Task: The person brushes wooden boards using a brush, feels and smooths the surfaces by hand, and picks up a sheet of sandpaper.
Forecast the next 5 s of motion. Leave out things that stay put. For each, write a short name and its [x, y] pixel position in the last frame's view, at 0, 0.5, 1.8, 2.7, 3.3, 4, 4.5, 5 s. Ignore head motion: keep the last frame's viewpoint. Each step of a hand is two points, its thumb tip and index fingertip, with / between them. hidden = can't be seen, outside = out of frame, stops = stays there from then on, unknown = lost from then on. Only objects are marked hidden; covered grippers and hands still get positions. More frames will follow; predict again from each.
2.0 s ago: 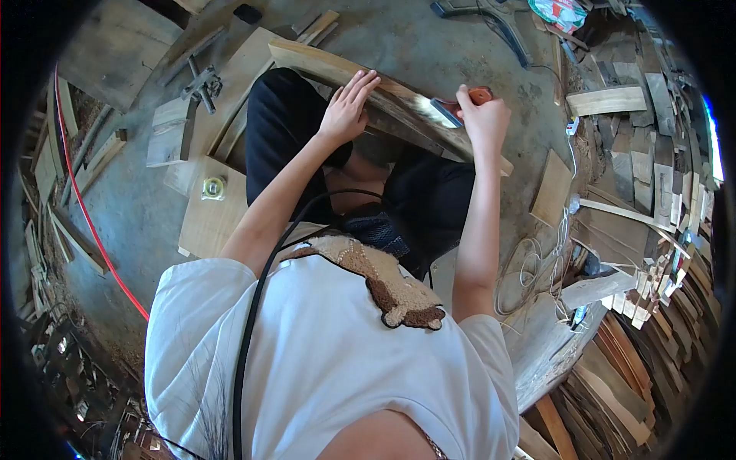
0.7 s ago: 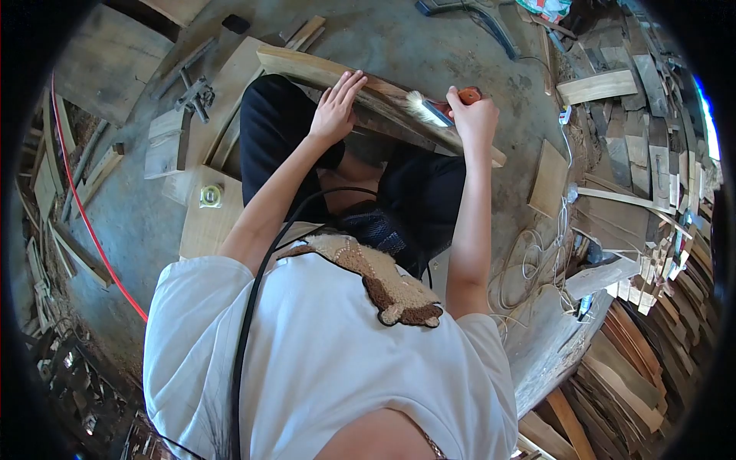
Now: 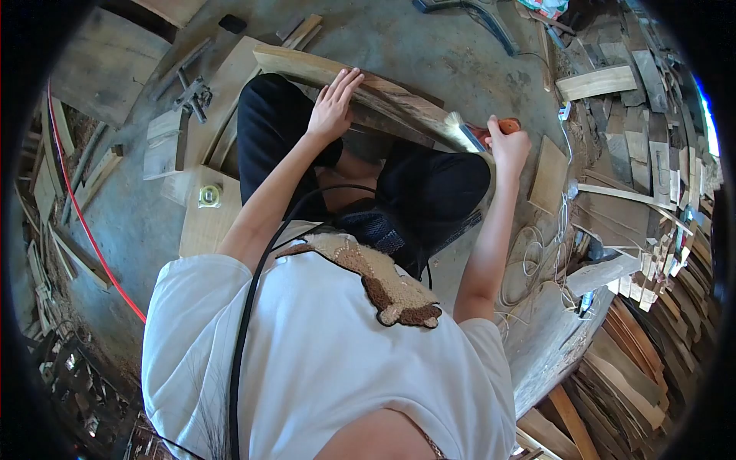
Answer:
paintbrush with orange handle: [482, 133] [520, 173] [503, 158] [476, 136] [442, 121] [485, 142] [413, 100] [331, 37]
long wooden plank: [381, 94] hidden [382, 95] [382, 95] [382, 92] [383, 94] [387, 89] [391, 81]
right hand: [491, 118]/[494, 132] [530, 160]/[532, 173] [527, 150]/[516, 155] [501, 129]/[490, 133] [464, 112]/[454, 117] [497, 128]/[490, 136] [412, 76]/[426, 82] [424, 126]/[430, 126]

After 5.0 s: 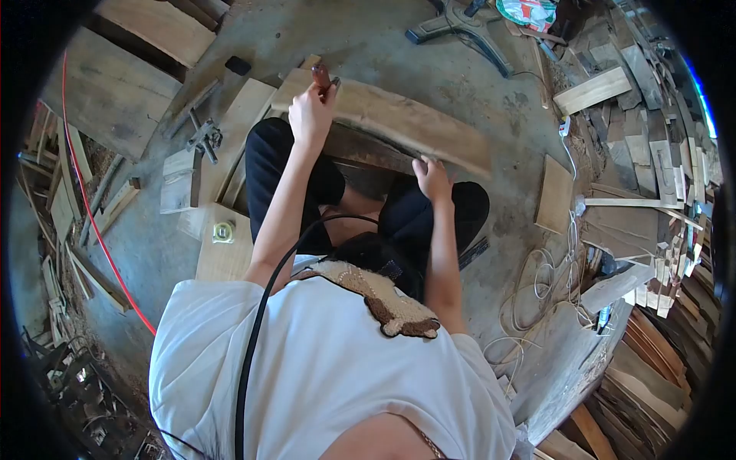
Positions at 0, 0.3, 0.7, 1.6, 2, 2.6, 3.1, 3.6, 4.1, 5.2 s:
paintbrush with orange handle: [322, 83] [326, 94] [347, 162] [391, 169] [396, 165] [433, 151] [429, 154] [435, 160] [445, 163] [440, 169]
long wooden plank: [385, 118] [392, 99] [392, 99] [400, 98] [402, 101] [381, 106] [377, 107] [366, 126] [363, 138] [385, 132]
left hand: [336, 87]/[325, 91] [334, 91]/[325, 96] [353, 158]/[347, 161] [361, 99]/[365, 86] [367, 99]/[370, 95] [356, 140]/[372, 116] [361, 119]/[373, 104] [347, 147]/[366, 124] [336, 148]/[362, 132] [352, 162]/[365, 136]
right hand: [419, 161]/[427, 160] [429, 167]/[426, 172] [412, 178]/[415, 184] [392, 175]/[408, 177] [399, 169]/[411, 173] [435, 162]/[439, 165] [434, 163]/[437, 168] [442, 169]/[444, 173] [457, 174]/[452, 174] [451, 182]/[448, 182]

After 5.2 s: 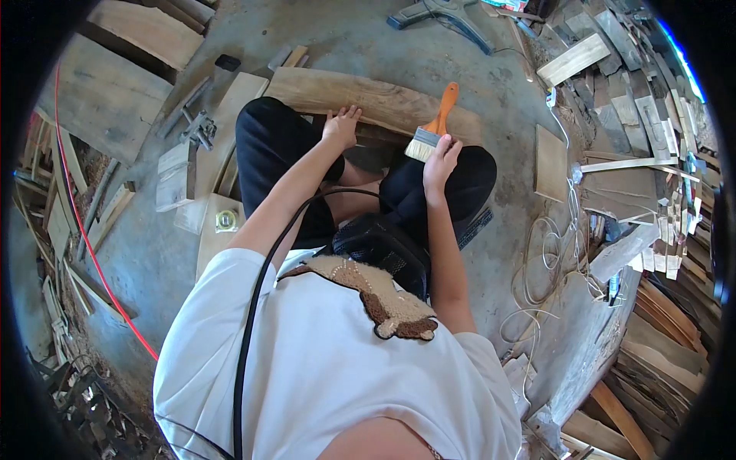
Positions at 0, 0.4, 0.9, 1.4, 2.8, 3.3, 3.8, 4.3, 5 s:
paintbrush with orange handle: [436, 125] [409, 128] [376, 140] [374, 129] [265, 74] [406, 103] [336, 98] stops
left hand: [348, 136]/[358, 110] [346, 139]/[358, 111] [352, 169]/[362, 151] [360, 107]/[358, 109] [261, 60]/[250, 64] [424, 111]/[420, 102] [317, 92]/[304, 100] stops
right hand: [449, 136]/[446, 139] [420, 133]/[424, 138] [397, 148]/[399, 142] [401, 137]/[404, 128] [403, 141]/[401, 139] [404, 143]/[402, 142] [463, 71]/[466, 56] [614, 187]/[670, 165] [581, 183]/[608, 203]

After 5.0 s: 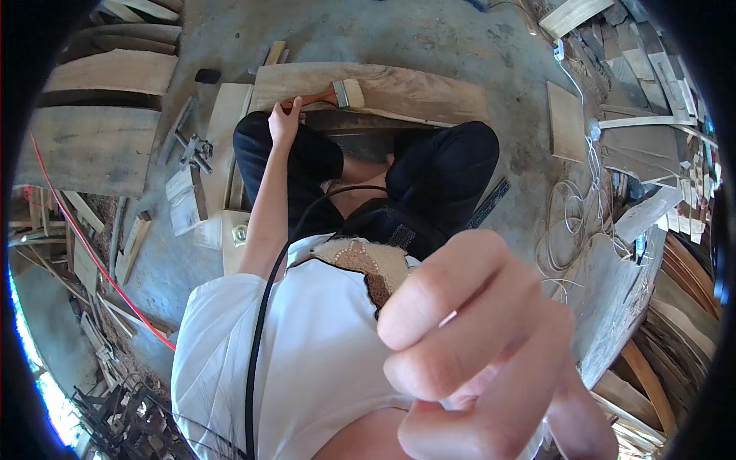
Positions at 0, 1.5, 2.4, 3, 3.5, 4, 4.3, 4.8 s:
paintbrush with orange handle: [325, 97] [326, 95] [327, 96] [323, 96] [235, 84] [375, 85] [402, 104] [397, 109]
left hand: [302, 97]/[287, 106] [302, 97]/[290, 106] [303, 99]/[289, 107] [296, 97]/[287, 103] [226, 86]/[222, 90] [407, 104]/[403, 96] [417, 134]/[423, 119] [405, 151]/[411, 122]
right hand: [458, 436]/[501, 436] [401, 367]/[461, 387] [435, 412]/outside [404, 111]/[409, 94] [407, 132]/[411, 115] [406, 129]/[412, 115] [399, 134]/[407, 118] [392, 135]/[409, 104]

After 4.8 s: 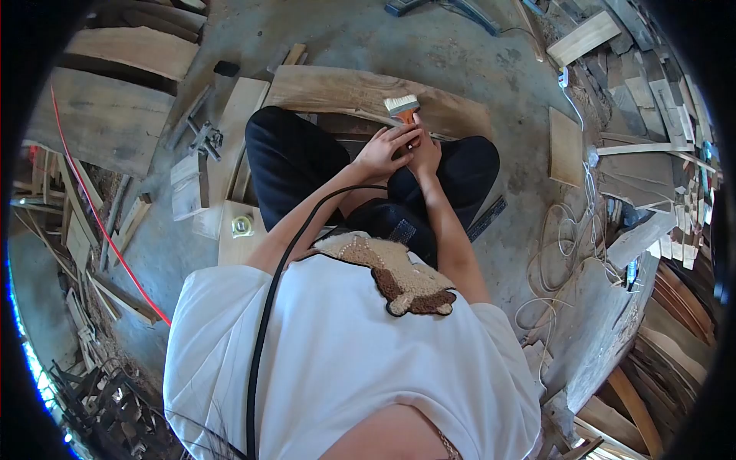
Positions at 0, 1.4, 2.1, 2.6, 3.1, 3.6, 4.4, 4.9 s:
paintbrush with orange handle: [407, 117] [412, 109] [490, 115] [357, 102] [479, 118] [339, 102] [358, 100] [477, 117]
left hand: [411, 157]/[419, 131] [347, 141]/[363, 115] [346, 140]/[360, 114] [344, 143]/[354, 115] [347, 141]/[356, 113] [347, 147]/[350, 118] [345, 148]/[355, 122] [345, 148]/[355, 125]
right hand: [399, 142]/[418, 115] [391, 106]/[401, 111] [484, 105]/[487, 112] [352, 95]/[360, 101] [475, 112]/[479, 114] [336, 108]/[339, 106] [347, 104]/[355, 102] [480, 105]/[484, 116]

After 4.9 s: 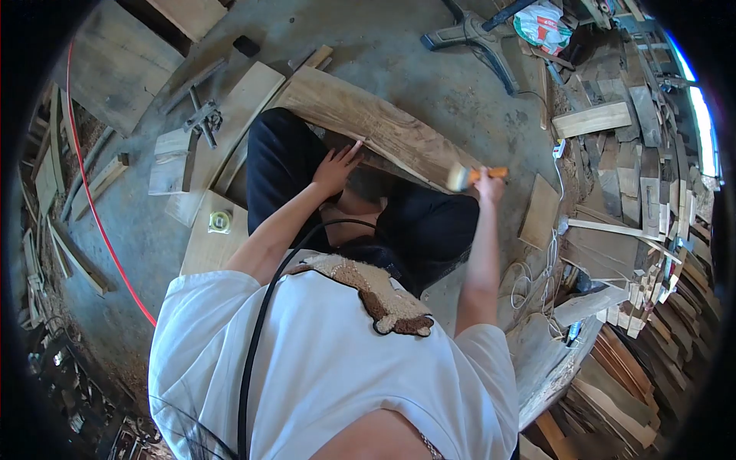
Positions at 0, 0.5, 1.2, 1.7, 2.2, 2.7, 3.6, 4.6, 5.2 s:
paintbrush with orange handle: [475, 176] [378, 109] [495, 195] [303, 84] [494, 179] [309, 79] [372, 95] [336, 117] [487, 185]
left hand: [346, 175]/[363, 155] [343, 176]/[361, 155] [344, 176]/[359, 155] [345, 175]/[357, 158] [347, 170]/[358, 155] [346, 175]/[357, 157] [344, 177]/[359, 156] [343, 179]/[357, 160] [340, 163]/[353, 139]
right hand: [481, 167]/[481, 176] [376, 102]/[384, 112] [500, 184]/[499, 187] [296, 79]/[303, 84] [499, 170]/[502, 174] [302, 73]/[310, 78] [367, 93]/[375, 101] [337, 101]/[342, 113] [491, 174]/[494, 182]

